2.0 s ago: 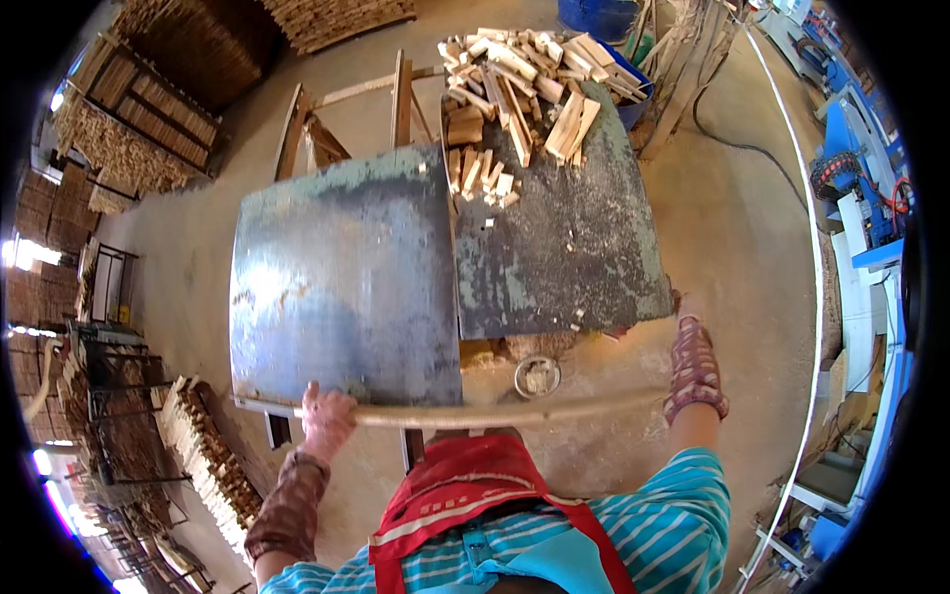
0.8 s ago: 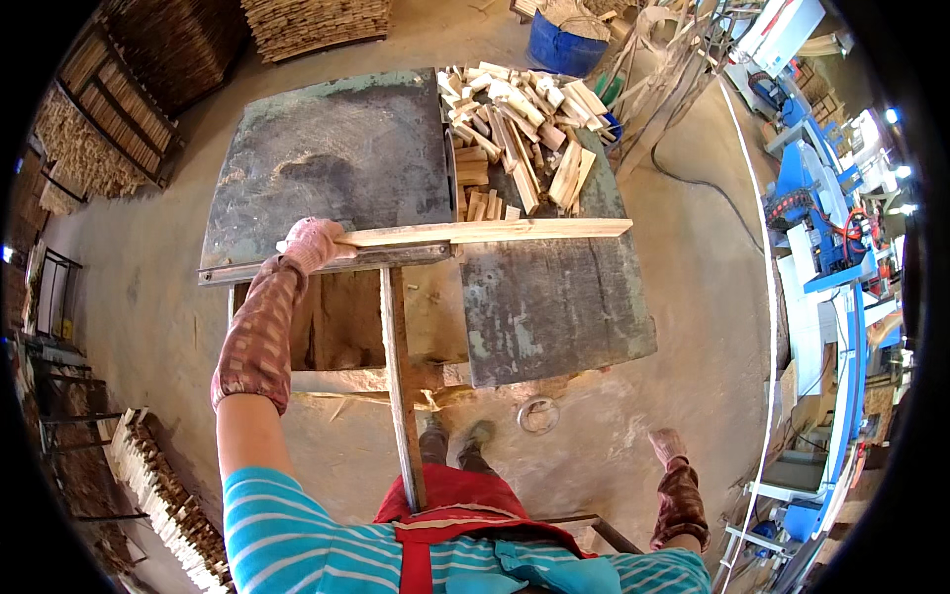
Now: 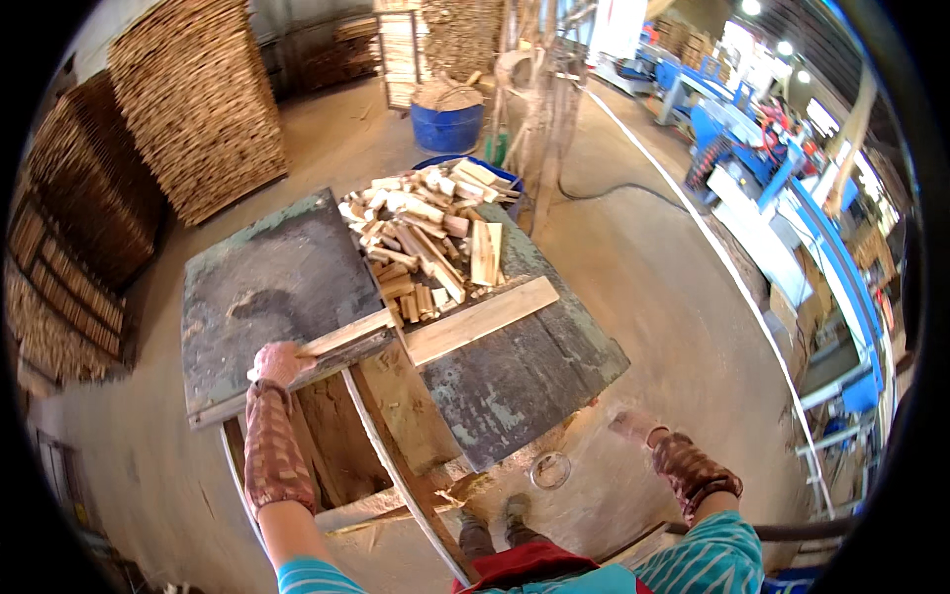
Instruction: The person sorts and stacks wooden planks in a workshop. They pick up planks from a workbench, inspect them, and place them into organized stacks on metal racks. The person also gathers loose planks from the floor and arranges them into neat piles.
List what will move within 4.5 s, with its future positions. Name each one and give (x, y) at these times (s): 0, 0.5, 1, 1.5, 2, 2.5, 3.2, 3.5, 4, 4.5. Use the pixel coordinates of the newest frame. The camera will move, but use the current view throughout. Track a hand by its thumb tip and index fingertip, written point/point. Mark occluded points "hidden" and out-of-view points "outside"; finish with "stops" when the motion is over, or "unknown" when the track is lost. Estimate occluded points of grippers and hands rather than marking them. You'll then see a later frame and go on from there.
sliding metal saw table: (279, 301) (275, 336) (285, 391) (304, 436) (322, 491) (341, 509) stops
pale sawn wooden plank: (327, 342) (332, 395) (356, 487) (391, 540) (430, 565) (455, 580) hidden hidden hidden hidden
pinkish sawn wooden plank: (482, 319) (482, 319) (482, 319) (482, 319) (485, 353) (364, 431) hidden hidden hidden outside
left hand: (312, 364)/(293, 360) (310, 417)/(289, 411) (342, 503)/(323, 500) (382, 552)/(361, 545) (410, 578)/(402, 578) outside/(431, 591) unknown
right hand: (608, 427)/(613, 425) (600, 358)/(601, 366) (571, 353)/(560, 368) (544, 312)/(543, 276) (557, 357)/(556, 336) (468, 484)/(461, 462) unknown

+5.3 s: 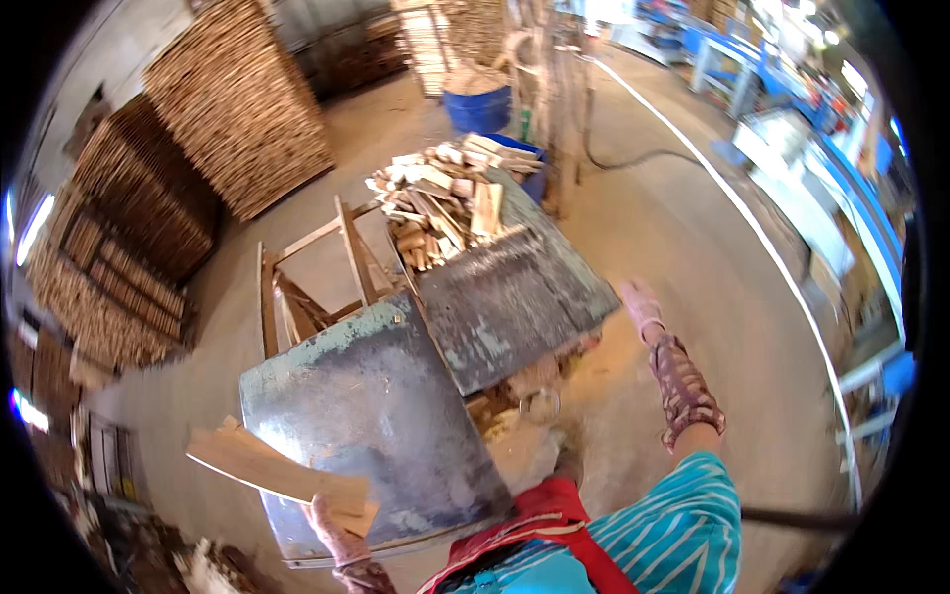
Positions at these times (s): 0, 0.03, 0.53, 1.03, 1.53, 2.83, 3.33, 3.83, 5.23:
pale sawn wooden plank: (282, 463) (281, 465) (350, 511) (347, 546) outside hidden hidden hidden hidden
pinkish sawn wooden plank: (278, 469) (276, 475) (332, 526) (340, 565) outside hidden hidden hidden hidden
left hand: (312, 502)/(313, 486) (321, 499)/(319, 484) (374, 518)/(381, 514) (396, 557)/(379, 552) outside unknown
right hand: (622, 282)/(623, 287) (633, 275)/(634, 279) (592, 304)/(583, 310) (603, 331)/(602, 335) (512, 445)/(515, 446) unknown

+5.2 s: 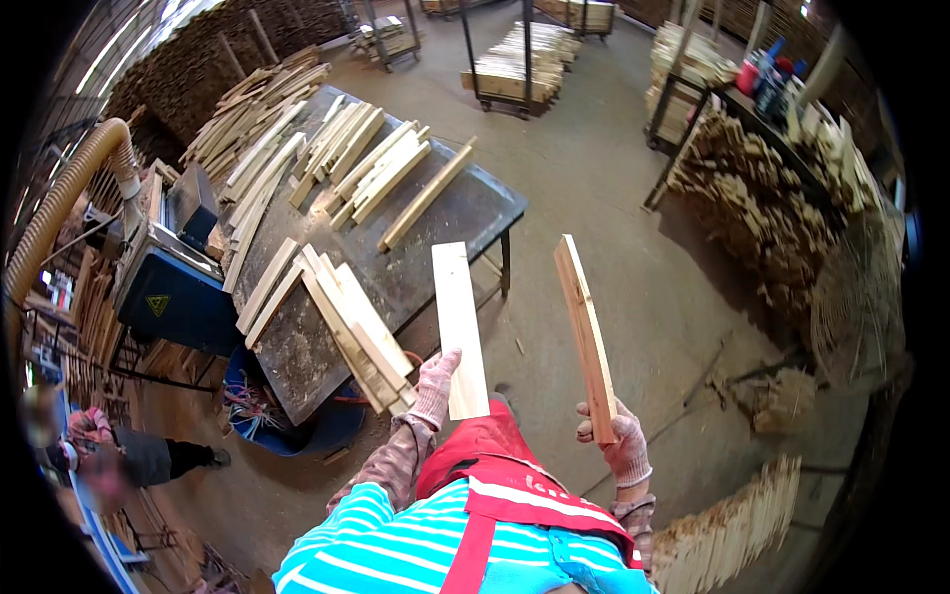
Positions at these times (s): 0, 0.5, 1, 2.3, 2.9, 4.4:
pale sawn wooden plank: (459, 327) (491, 173) (456, 132) (317, 113) (299, 137) (306, 126)
pinkish sawn wooden plank: (585, 339) (604, 180) (541, 69) (325, 82) (300, 126) (298, 115)
left hand: (455, 349)/(462, 349) (497, 182)/(500, 187) (466, 133)/(466, 138) (334, 106)/(331, 114) (312, 129)/(316, 142) (279, 209)/(282, 224)
right hand: (618, 418)/(595, 394) (628, 247)/(634, 233) (584, 102)/(578, 94) (360, 74)/(345, 76) (329, 109)/(317, 116) (310, 113)/(292, 116)

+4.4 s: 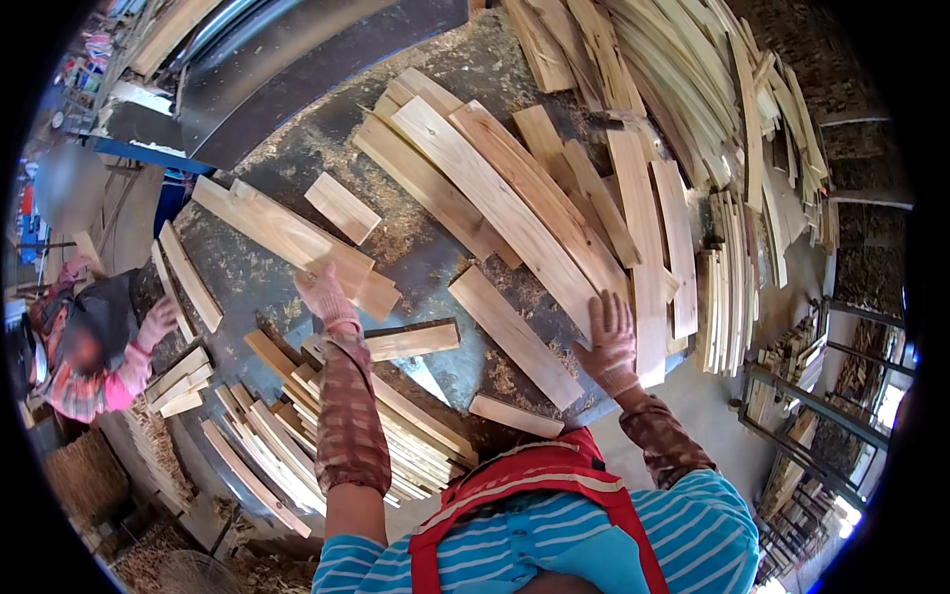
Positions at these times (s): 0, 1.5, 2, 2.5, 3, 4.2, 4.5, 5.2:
long whitish wooden plank: (500, 208) (294, 241) (247, 250) (247, 250) (247, 250) (247, 250) (247, 250) hidden
tan wooden plank: hidden (448, 215) (423, 262) (334, 229) (330, 229) (323, 251) (323, 251) hidden
pale knotty wooden plank: hidden hidden (446, 183) (446, 183) (446, 183) (425, 207) (353, 247) (317, 264)
left hand: (323, 262)/(301, 266) (359, 266)/(318, 261) (429, 306)/(415, 287) (464, 390)/(456, 382) (450, 382)/(433, 375) (473, 422)/(470, 410) (474, 424)/(473, 411) (469, 432)/(468, 417)
right hand: (582, 343)/(598, 296) (483, 256)/(464, 237) (461, 304)/(454, 286) (376, 242)/(372, 215) (389, 261)/(379, 222) (482, 253)/(470, 236) (441, 282)/(424, 266) (532, 262)/(529, 222)

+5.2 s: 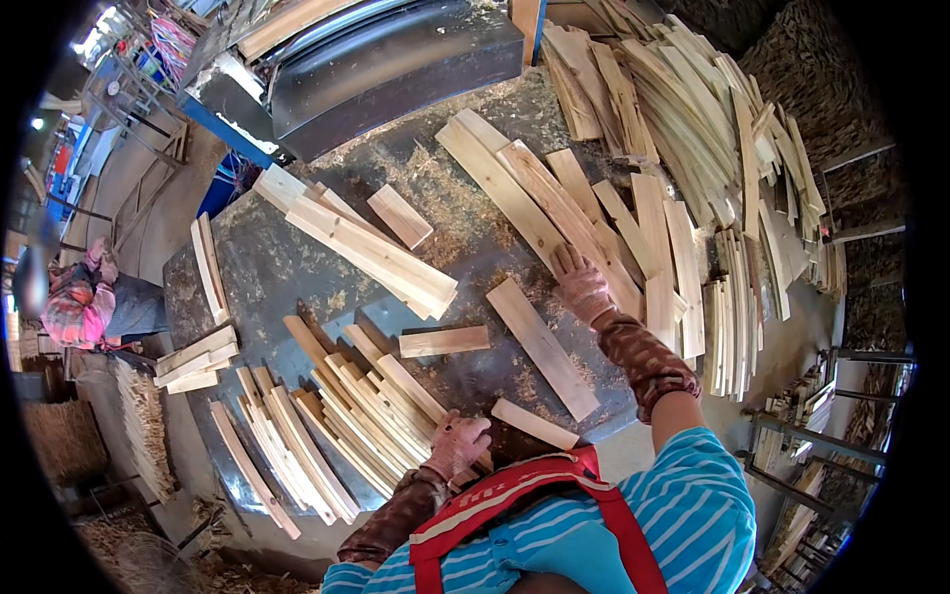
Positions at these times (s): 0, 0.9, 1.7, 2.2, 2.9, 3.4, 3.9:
long yellowish wooden plank: (502, 196) (374, 229) (374, 249) stops
reddish grained wooden plank: (567, 220) (567, 220) (560, 199) (578, 235) (468, 280) (424, 266) (502, 293)
greenish-tan wooden plank: hidden (513, 192) (513, 192) (513, 192) (513, 192) (511, 189) (567, 216)
left hand: (487, 437)/(487, 425) (488, 442)/(488, 429) (481, 444)/(482, 430) (477, 442)/(475, 429) (496, 331)/(490, 308) (449, 327)/(465, 311) (538, 355)/(532, 337)
right hand: (556, 283)/(556, 248) (479, 269)/(469, 249) (595, 267)/(600, 239) (599, 290)/(591, 272) (529, 325)/(525, 310) (531, 203)/(538, 181) (589, 273)/(574, 261)

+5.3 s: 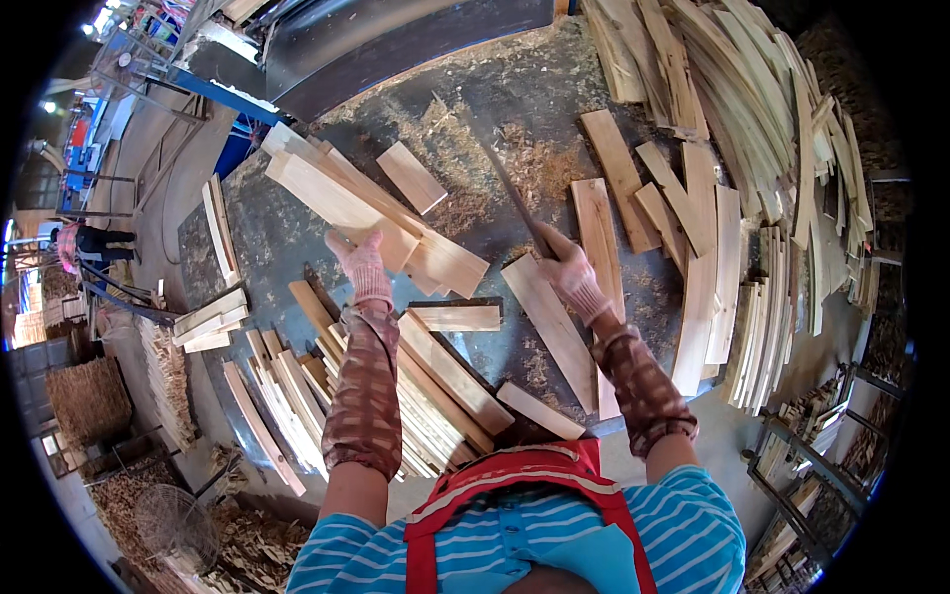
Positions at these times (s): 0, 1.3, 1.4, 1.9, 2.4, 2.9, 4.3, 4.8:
plank with dark rough face: (514, 196) (511, 230) (512, 239) (442, 351) (527, 392) (724, 403) (834, 419) (814, 462)
left hand: (375, 231)/(337, 227) (489, 403)/(480, 388) (490, 401)/(478, 391) (457, 413)/(447, 391) (482, 438)/(480, 424) (689, 471)/(698, 466) (807, 382)/(808, 369) (822, 375)/(816, 366)
right hand: (543, 260)/(536, 227) (566, 278)/(533, 278) (575, 292)/(538, 291) (484, 419)/(485, 384) (578, 458)/(553, 434) (733, 472)/(713, 462) (831, 414)/(826, 420) (799, 466)/(798, 474)

